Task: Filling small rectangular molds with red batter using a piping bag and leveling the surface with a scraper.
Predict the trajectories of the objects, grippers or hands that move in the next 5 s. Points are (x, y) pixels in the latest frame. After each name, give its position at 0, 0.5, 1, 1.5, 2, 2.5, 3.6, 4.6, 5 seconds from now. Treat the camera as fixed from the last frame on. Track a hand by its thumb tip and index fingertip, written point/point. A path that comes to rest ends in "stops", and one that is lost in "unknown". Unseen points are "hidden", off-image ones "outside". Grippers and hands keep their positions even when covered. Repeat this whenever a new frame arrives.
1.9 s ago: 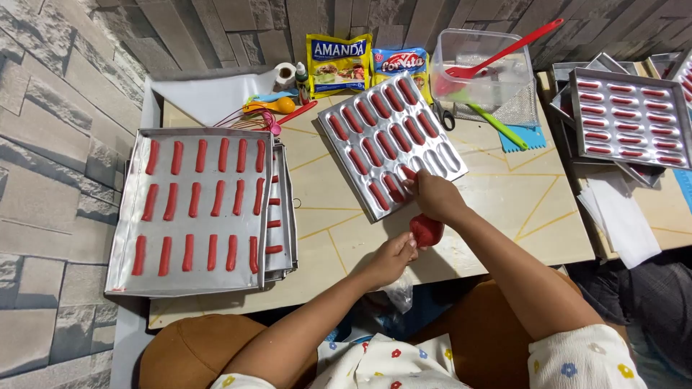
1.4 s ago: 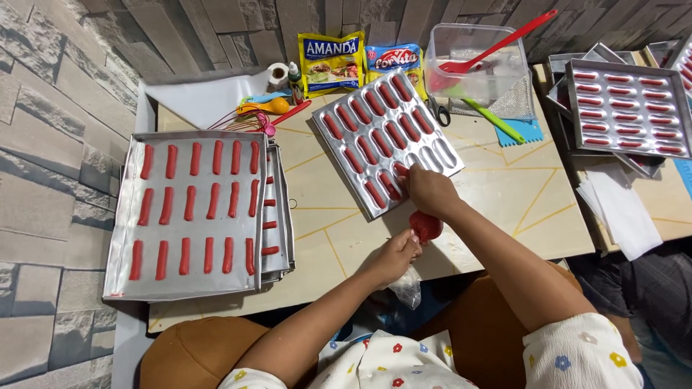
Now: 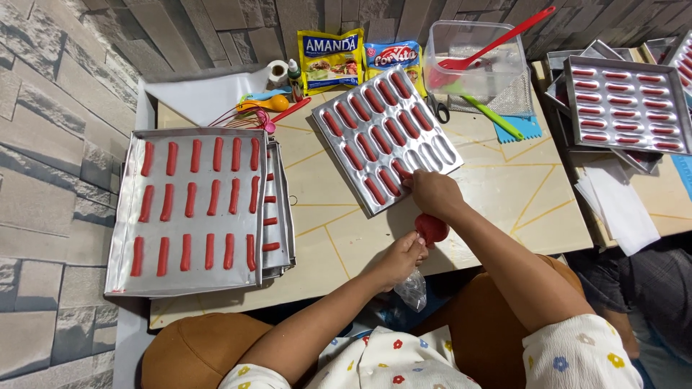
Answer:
piping bag with red batter: (430, 227) (436, 231) (439, 235) (441, 235) (443, 236) (446, 235) (436, 220) (439, 213) (441, 214)
left hand: (421, 240)/(423, 246) (427, 245)/(428, 252) (429, 246)/(429, 257) (431, 247)/(430, 259) (434, 247)/(432, 260) (436, 250)/(434, 264) (425, 236)/(429, 244) (440, 225)/(444, 234) (444, 228)/(446, 237)
right hand: (412, 181)/(420, 184) (417, 186)/(423, 190) (419, 188)/(425, 193) (418, 188)/(426, 196) (421, 189)/(428, 198) (426, 202)/(432, 198) (418, 171)/(422, 173) (420, 165)/(426, 170) (419, 165)/(426, 172)

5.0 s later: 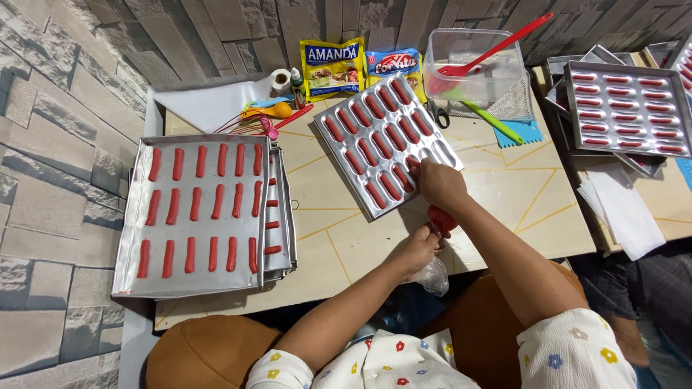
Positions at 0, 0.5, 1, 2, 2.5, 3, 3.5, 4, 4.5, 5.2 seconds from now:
piping bag with red batter: (441, 218) (446, 223) (452, 229) (460, 237) (435, 237) (375, 248) (373, 232) (370, 224) (372, 221) (382, 242)
left hand: (445, 233)/(447, 242) (444, 235)/(448, 241) (449, 243)/(452, 250) (456, 255)/(458, 260) (435, 259)/(428, 270) (391, 258)/(383, 248) (384, 241)/(381, 257) (375, 244)/(381, 255) (378, 244)/(382, 251) (393, 260)/(393, 269)
right hand: (419, 170)/(426, 177) (420, 174)/(426, 180) (426, 181)/(430, 185) (428, 185)/(437, 200) (410, 185)/(413, 195) (367, 230)/(369, 219) (354, 244)/(357, 210) (350, 235)/(355, 233) (353, 229)/(363, 234) (357, 230)/(366, 230)

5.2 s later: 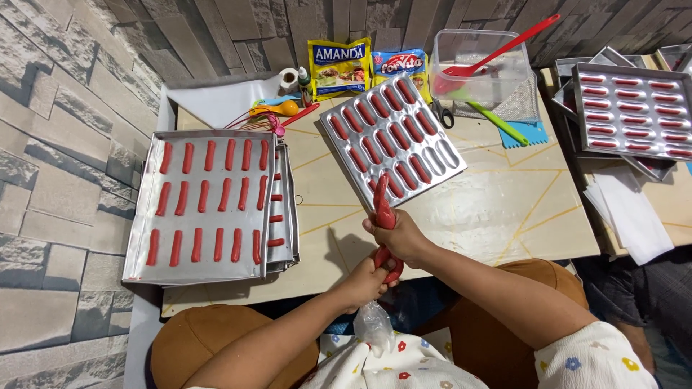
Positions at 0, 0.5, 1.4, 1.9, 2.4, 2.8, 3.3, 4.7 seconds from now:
piping bag with red batter: (386, 240) (389, 248) (389, 247) (392, 253) (416, 239) (459, 217) (466, 208) (472, 214)
left hand: (396, 258)/(397, 266) (398, 253)/(397, 274) (397, 259)/(396, 283) (402, 261)/(403, 285) (423, 244)/(425, 259) (450, 235)/(450, 239) (458, 222)/(459, 224) (467, 227)/(468, 237)
right hand: (362, 227)/(370, 227) (364, 220)/(371, 208) (375, 199)/(375, 208) (379, 201)/(379, 211) (400, 187)/(403, 188) (435, 159)/(443, 168) (436, 159)/(445, 163) (448, 177)/(449, 175)

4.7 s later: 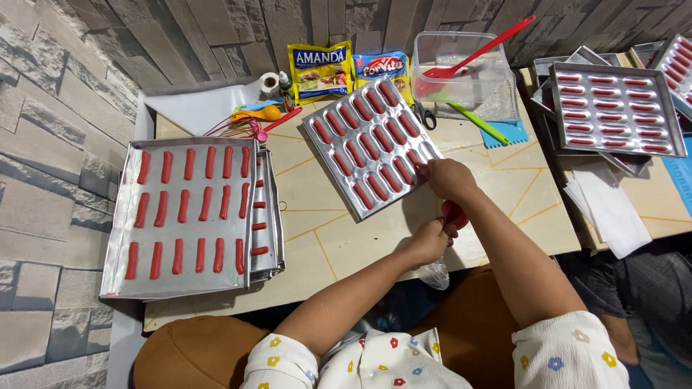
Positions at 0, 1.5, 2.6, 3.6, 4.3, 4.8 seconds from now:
piping bag with red batter: (454, 214) (469, 221) (454, 205) (465, 213) stops
left hand: (449, 227)/(451, 237) (461, 240)/(462, 246) (452, 213)/(456, 223) (463, 229)/(471, 241) (468, 237)/(475, 248) (472, 240)/(474, 249)
right hand: (429, 177)/(431, 175) (439, 189)/(444, 189) (429, 156)/(439, 162) (444, 173)/(445, 170) (444, 171)/(447, 176) (444, 176)/(451, 179)

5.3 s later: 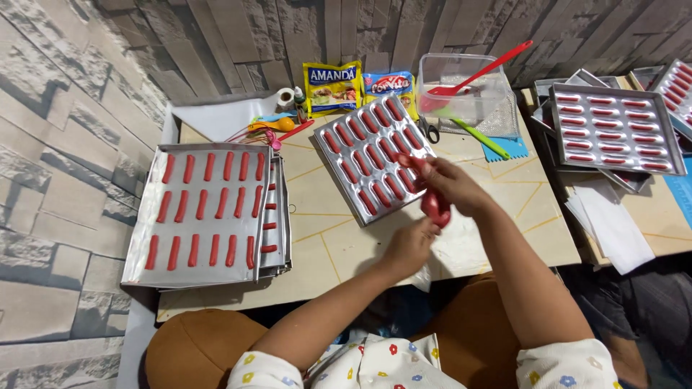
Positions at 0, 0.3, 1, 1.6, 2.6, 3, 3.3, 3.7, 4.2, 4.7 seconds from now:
piping bag with red batter: (435, 205) (393, 191) (441, 85) (441, 92) (441, 92) (433, 74) (430, 67) (449, 61) (431, 95) (346, 229)
metal mold tray with oblong cavities: (378, 158) (378, 158) (378, 158) (379, 160) (342, 169) stops
left hand: (433, 236)/(437, 231) (385, 235)/(385, 226) (338, 243)/(339, 221) (335, 236)/(331, 219) (342, 247)/(318, 214) (366, 270)/(367, 243) (358, 259)/(353, 232) (350, 247)/(341, 222) (349, 240)/(354, 226) (359, 246)/(341, 220)
right hand: (418, 164)/(416, 166) (381, 200)/(386, 190) (461, 76)/(448, 82) (439, 148)/(440, 153) (410, 172)/(407, 168) (435, 80)/(426, 75) (402, 70)/(406, 62) (442, 40)/(454, 33) (452, 77)/(441, 59) (362, 199)/(358, 191)

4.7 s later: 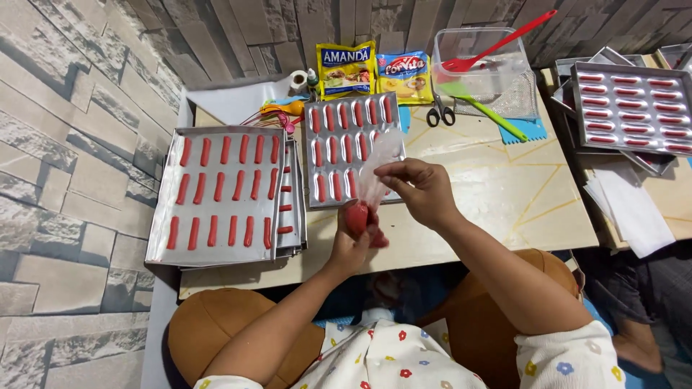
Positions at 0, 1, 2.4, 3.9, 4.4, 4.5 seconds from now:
piping bag with red batter: (363, 207) (344, 201) (362, 220) (357, 197) (346, 193) (348, 192)
left hand: (375, 226)/(357, 200) (329, 194)/(355, 206) (366, 217)/(383, 213) (346, 194)/(362, 197) (349, 191)/(349, 184) (349, 191)/(349, 185)
right hand: (379, 177)/(375, 170) (406, 148)/(401, 124) (378, 180)/(373, 168) (384, 177)/(386, 180) (363, 188)/(362, 191) (365, 189)/(364, 193)

